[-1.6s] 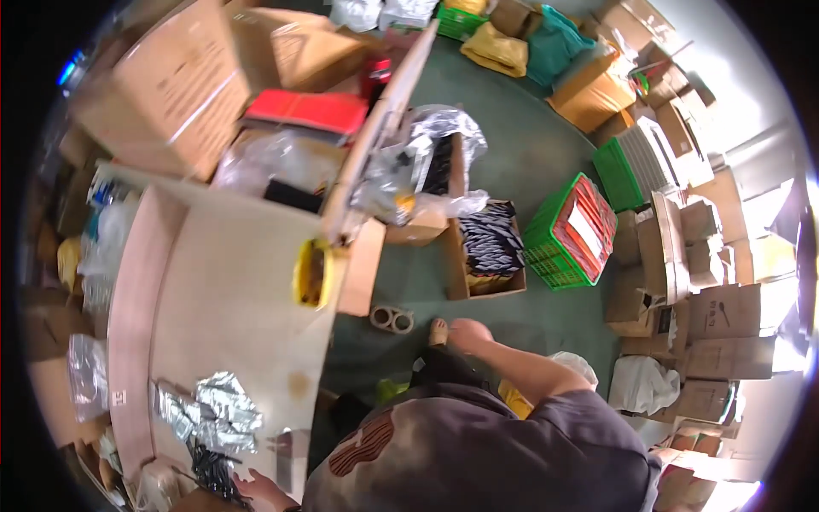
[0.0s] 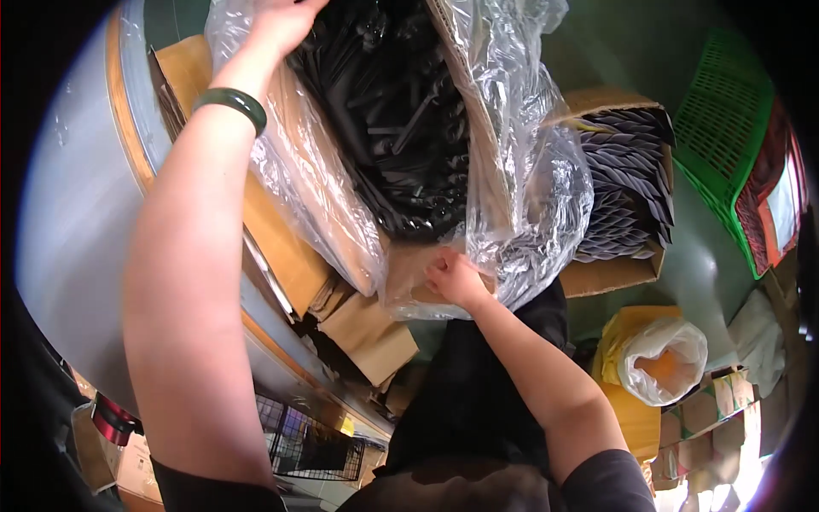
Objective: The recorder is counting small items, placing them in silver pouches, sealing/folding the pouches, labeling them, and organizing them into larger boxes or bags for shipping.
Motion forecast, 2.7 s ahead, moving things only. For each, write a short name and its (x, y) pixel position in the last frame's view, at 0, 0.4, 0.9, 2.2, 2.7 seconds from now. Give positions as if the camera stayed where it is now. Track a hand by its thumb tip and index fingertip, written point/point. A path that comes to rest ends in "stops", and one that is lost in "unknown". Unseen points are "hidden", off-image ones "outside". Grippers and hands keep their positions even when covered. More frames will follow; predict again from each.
bundle of black plastic utensils: (397, 128) (397, 128) (399, 123) (401, 110) (411, 87)
left hand: outside (304, 47)/(288, 26) (301, 44)/(298, 13) (383, 80)/(369, 48) (364, 95)/(357, 65)
right hand: (431, 273)/(435, 272) (416, 231)/(437, 231) (407, 202)/(434, 206) (403, 180)/(444, 179) (379, 151)/(428, 153)

